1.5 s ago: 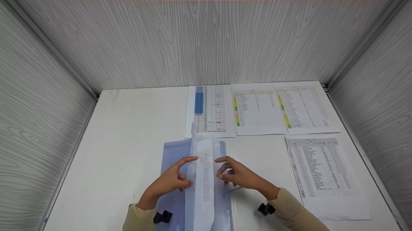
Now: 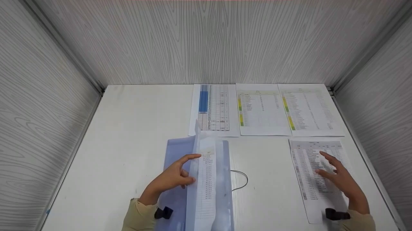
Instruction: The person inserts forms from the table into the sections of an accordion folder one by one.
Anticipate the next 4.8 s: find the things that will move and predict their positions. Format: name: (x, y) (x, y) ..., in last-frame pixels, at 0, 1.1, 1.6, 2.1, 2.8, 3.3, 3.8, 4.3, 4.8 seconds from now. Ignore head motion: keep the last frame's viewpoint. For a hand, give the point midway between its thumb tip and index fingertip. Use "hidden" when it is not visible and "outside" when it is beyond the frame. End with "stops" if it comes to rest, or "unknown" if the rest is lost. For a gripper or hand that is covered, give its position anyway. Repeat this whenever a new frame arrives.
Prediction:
black-and-white printed form: (324, 178) (324, 178) (324, 179) (323, 178) (318, 178) (321, 171) (316, 160) (305, 147) (289, 149)
right hand: (315, 156) (333, 163) (333, 164) (331, 166) (336, 160) (339, 154) (334, 146) (326, 138) (308, 139)

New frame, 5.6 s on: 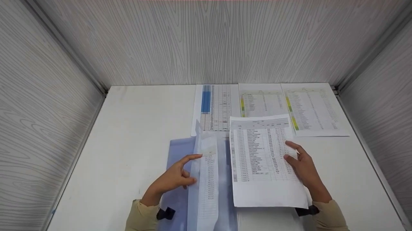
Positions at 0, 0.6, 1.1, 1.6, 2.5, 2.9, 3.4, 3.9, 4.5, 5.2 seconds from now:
black-and-white printed form: (265, 160) (259, 166) (251, 166) (249, 169) (244, 180) (237, 181) (231, 181) stops
right hand: (282, 144) (273, 148) (267, 148) (262, 153) (255, 164) (249, 164) (240, 165) (232, 166) (239, 165) (232, 167)

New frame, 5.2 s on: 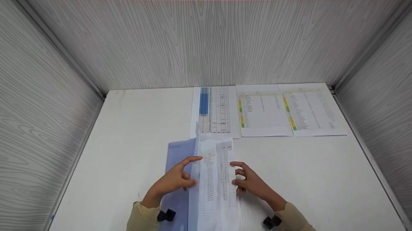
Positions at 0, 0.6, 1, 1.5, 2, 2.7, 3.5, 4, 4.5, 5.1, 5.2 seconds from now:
form with yellow-green stripe and short list: (263, 110) (263, 110) (263, 110) (263, 110) (263, 110) (263, 110) (263, 110) (263, 115) (264, 122) (265, 135) (266, 138)
right hand: (228, 169) (223, 167) (221, 168) (219, 169) (240, 149) (259, 136) (264, 139) (264, 144) (266, 154) (270, 169) (271, 172)

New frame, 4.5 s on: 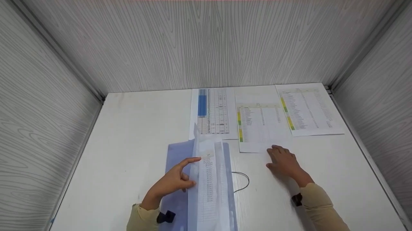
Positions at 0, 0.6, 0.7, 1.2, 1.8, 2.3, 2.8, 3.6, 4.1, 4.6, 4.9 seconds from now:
form with yellow-green stripe and short list: (262, 123) (264, 135) (265, 138) (266, 141) (266, 141) (265, 141) (266, 144) (269, 148) (271, 153) (274, 153) (274, 149)
right hand: (265, 154) (269, 169) (270, 171) (272, 171) (276, 147) (277, 144) (278, 145) (284, 147) (287, 148) (293, 148) (294, 147)

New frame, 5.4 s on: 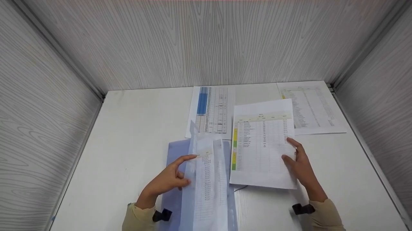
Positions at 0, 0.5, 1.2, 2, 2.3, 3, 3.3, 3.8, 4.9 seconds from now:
form with yellow-green stripe and short list: (263, 144) (252, 142) (243, 160) (242, 169) (242, 170) (264, 155) (270, 150) (264, 147) (262, 142)
right hand: (282, 143) (268, 142) (259, 155) (255, 162) (256, 161) (281, 147) (286, 144) (279, 141) (277, 137)

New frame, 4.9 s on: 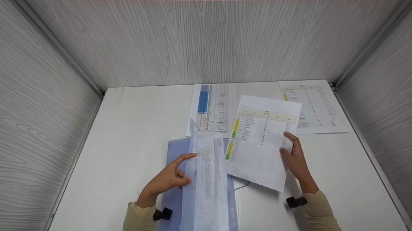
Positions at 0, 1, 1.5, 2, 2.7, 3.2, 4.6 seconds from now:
form with yellow-green stripe and short list: (263, 141) (252, 144) (244, 157) (239, 170) (240, 182) (235, 183) (230, 179)
right hand: (279, 136) (269, 138) (260, 145) (255, 160) (255, 170) (249, 167) (227, 165)

